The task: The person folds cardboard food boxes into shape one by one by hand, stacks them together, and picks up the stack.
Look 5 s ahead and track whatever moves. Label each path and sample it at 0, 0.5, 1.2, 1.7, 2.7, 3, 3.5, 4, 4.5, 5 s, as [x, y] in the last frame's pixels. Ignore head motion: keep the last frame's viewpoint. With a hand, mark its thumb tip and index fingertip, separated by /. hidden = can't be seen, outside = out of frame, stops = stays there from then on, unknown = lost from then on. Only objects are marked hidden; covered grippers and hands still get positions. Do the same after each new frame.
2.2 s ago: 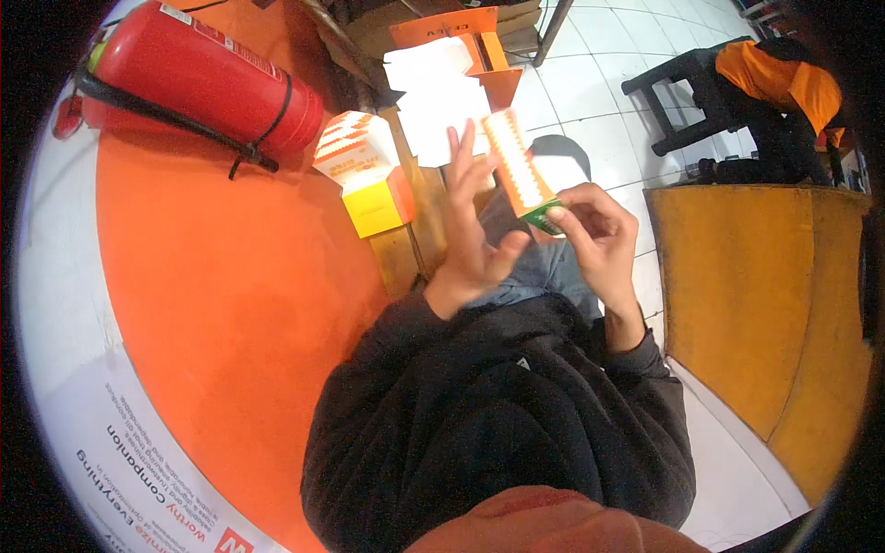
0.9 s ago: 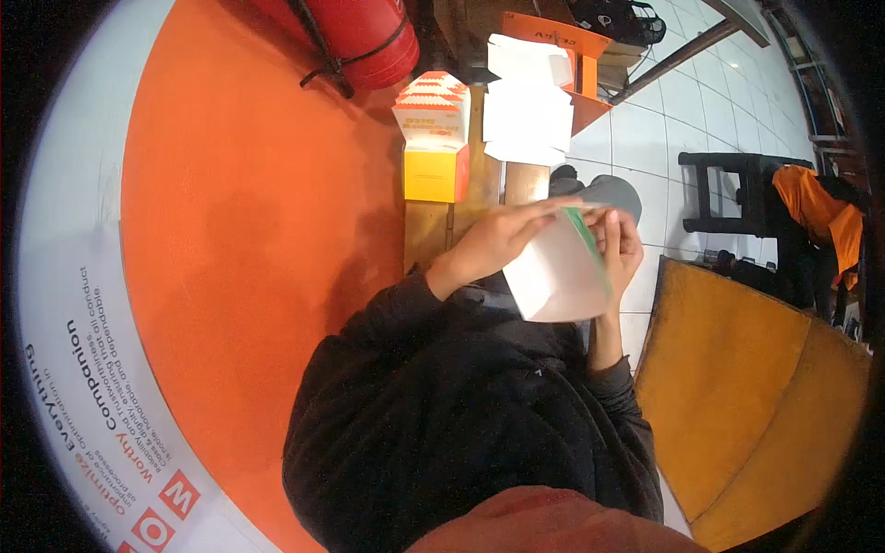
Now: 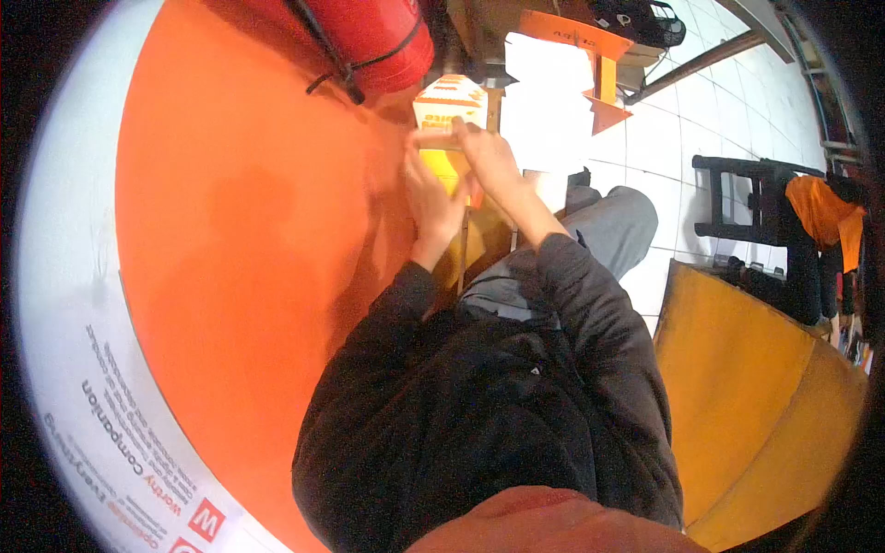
yellow, orange and green cardboard food box: [442, 155] [453, 133] [456, 170] stops
yellow, orange and green cardboard food box: [548, 108] [551, 99] [578, 82] [659, 229] [658, 286] [648, 281] [695, 259] [678, 230] [594, 253] [599, 238]
left hand: [469, 172]/[419, 143] [477, 169]/[445, 133] [575, 162]/[586, 123] [642, 231]/[659, 211] [651, 301]/[655, 296] [643, 309]/[651, 303] [646, 272]/[655, 257] [664, 273]/[664, 258] [656, 284]/[663, 261] [656, 298]/[675, 266]
right hand: [468, 149]/[463, 130] [501, 127]/[529, 108] [609, 136]/[593, 134] [642, 245]/[633, 234] [658, 328]/[668, 321] [654, 318]/[661, 314] [718, 331]/[727, 311] [647, 305]/[673, 297] [673, 295]/[681, 292] [662, 285]/[670, 277]

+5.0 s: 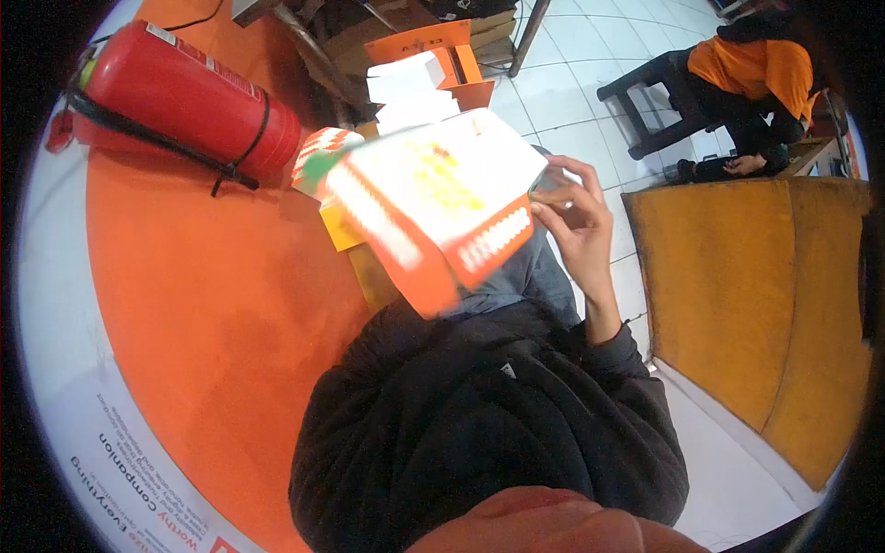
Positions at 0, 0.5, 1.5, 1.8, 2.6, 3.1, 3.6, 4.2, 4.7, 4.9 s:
yellow, orange and green cardboard food box: [440, 200] [505, 179] [530, 212] [527, 218] [527, 158] [473, 200] [459, 219] [519, 145] [515, 238] [532, 253]
left hand: [529, 224]/[530, 184] [520, 275]/[530, 229] [490, 232]/[488, 224] [491, 255]/[493, 240] [502, 199]/[498, 180] [509, 209]/[498, 190] [496, 218]/[474, 176] [499, 227]/[509, 217] [496, 199]/[495, 144] [512, 211]/[528, 181]
right hand: [529, 209]/[533, 197] [542, 193]/[540, 180] [505, 244]/[512, 232] [502, 253]/[504, 236] [496, 230]/[516, 201] [515, 203]/[531, 193] [497, 208]/[502, 196] [592, 187]/[566, 168] [539, 215]/[538, 198] [545, 206]/[541, 202]

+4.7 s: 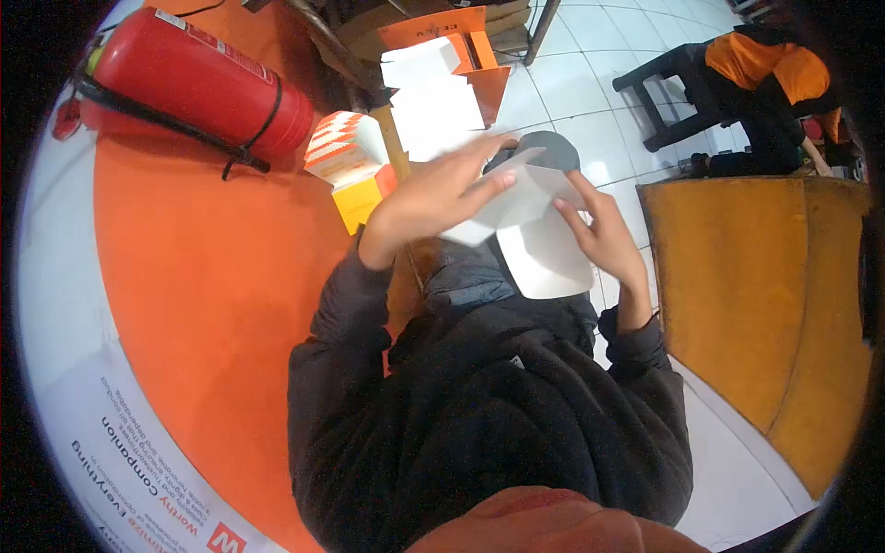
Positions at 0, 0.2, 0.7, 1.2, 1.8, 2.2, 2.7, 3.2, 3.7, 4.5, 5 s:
yellow, orange and green cardboard food box: [532, 221] [549, 238] [542, 240] [539, 247] [506, 204] [507, 203] [518, 182] [542, 193] [515, 174] [542, 190] [540, 189]
left hand: [514, 181]/[512, 125] [530, 194]/[546, 164] [525, 221]/[535, 207] [520, 222]/[515, 212] [508, 208]/[492, 190] [523, 212]/[514, 185] [515, 199]/[513, 165] [486, 172]/[484, 130] [459, 168]/[428, 128] [518, 223]/[512, 205] [518, 214]/[511, 177]
right hand: [557, 199]/[556, 182] [563, 190]/[559, 187] [546, 202]/[547, 195] [535, 213]/[537, 206] [535, 204]/[538, 197] [537, 210]/[537, 198] [542, 216]/[520, 188] [558, 218]/[535, 192] [504, 240]/[491, 224] [529, 230]/[537, 218] [550, 216]/[555, 206]

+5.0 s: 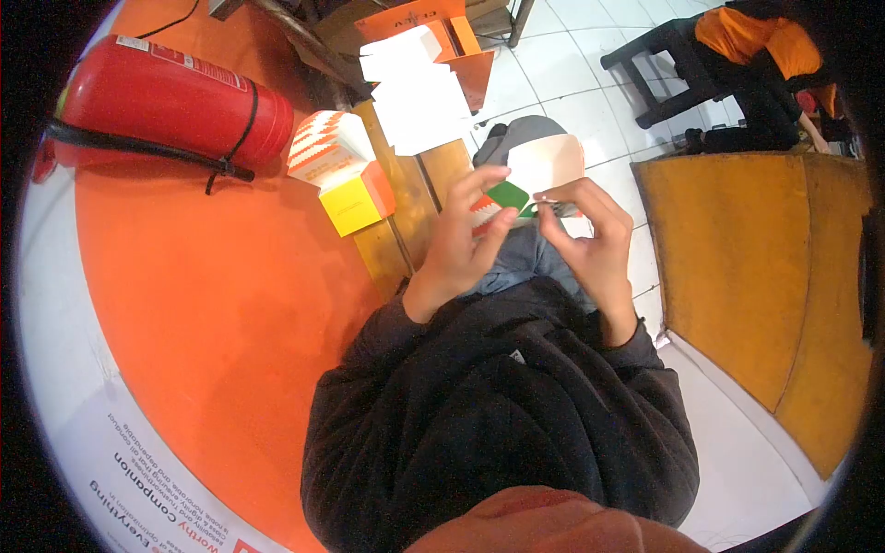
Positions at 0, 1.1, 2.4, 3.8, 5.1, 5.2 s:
yellow, orange and green cardboard food box: [532, 182] [504, 162] [479, 224] [333, 175] [347, 199] [347, 199]
pile of flat white box blanks: [418, 95] [418, 95] [418, 95] [418, 95] [412, 95] [407, 79]
left hand: [510, 210]/[500, 172] [486, 210]/[488, 207] [450, 162]/[436, 138] [365, 186]/[302, 179] [470, 170]/[479, 130] [458, 145]/[470, 113]
right hand: [545, 210]/[550, 200] [508, 219]/[515, 202] [505, 185]/[499, 178] [342, 155]/[332, 137] [481, 85]/[474, 84] [473, 75]/[466, 72]

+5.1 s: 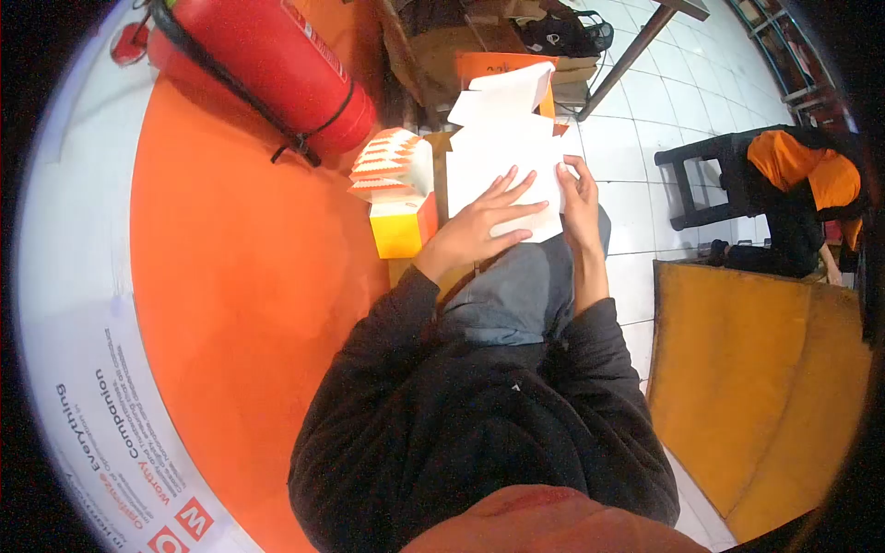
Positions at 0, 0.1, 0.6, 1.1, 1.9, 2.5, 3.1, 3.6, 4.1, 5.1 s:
yellow, orange and green cardboard food box: hidden hidden [500, 171] [513, 115] [428, 272] [505, 227] [573, 210] [621, 236] [579, 250] [549, 259]
pile of flat white box blanks: [503, 155] [503, 139] [466, 128] [481, 156] stops
left hand: [528, 236]/[547, 205] [525, 211]/[544, 187] [476, 159]/[476, 152] [506, 188]/[515, 162] [528, 245]/[527, 224] [534, 260]/[531, 230] [512, 231]/[514, 202] [548, 263]/[571, 219] [565, 285]/[586, 277] [544, 284]/[566, 282]
right hand: [560, 165]/[553, 161] [555, 152]/[548, 146] [507, 185]/[510, 179] [561, 195]/[553, 167] [549, 265]/[556, 254] [549, 234]/[560, 220] [625, 221]/[633, 217] [581, 243]/[583, 224] [582, 304]/[584, 296] [570, 308]/[577, 301]

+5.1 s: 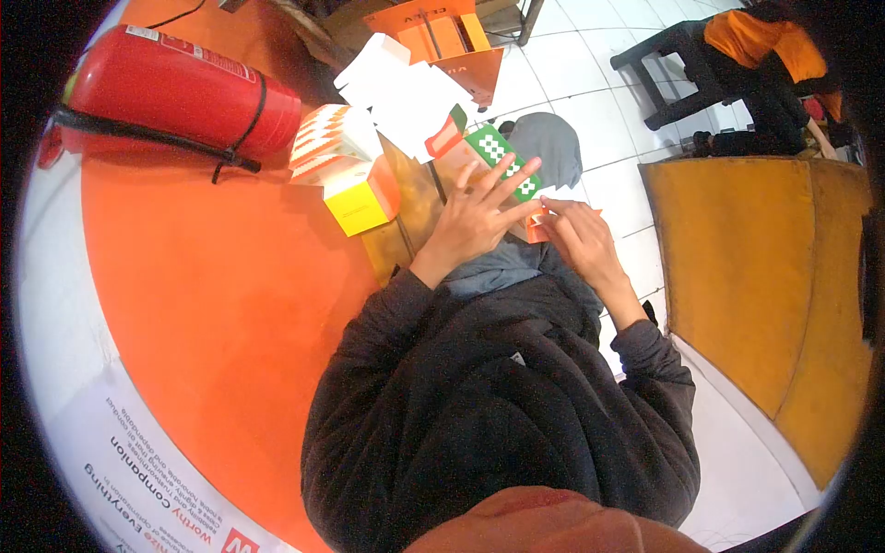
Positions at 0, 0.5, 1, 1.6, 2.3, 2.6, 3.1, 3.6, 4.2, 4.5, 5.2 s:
yellow, orange and green cardboard food box: [509, 182] [508, 186] [510, 205] [486, 216] [486, 204] [475, 202] [447, 206] [486, 113] [488, 191] [507, 189] [520, 180]
left hand: [512, 210]/[536, 202] [511, 215]/[528, 207] [516, 229]/[508, 224] [511, 229]/[507, 221] [466, 207]/[473, 198] [451, 190]/[456, 175] [488, 217]/[449, 164] [457, 183]/[449, 156] [413, 168]/[424, 145] [510, 177]/[482, 156] [477, 193]/[481, 190]
right hand: [548, 229]/[553, 218] [539, 222]/[553, 208] [539, 234]/[541, 232] [552, 195]/[558, 197] [501, 218]/[516, 196] [484, 221]/[502, 193] [500, 214]/[496, 194] [517, 220]/[497, 178] [541, 190]/[528, 170] [524, 189]/[525, 176] [497, 220]/[507, 206]

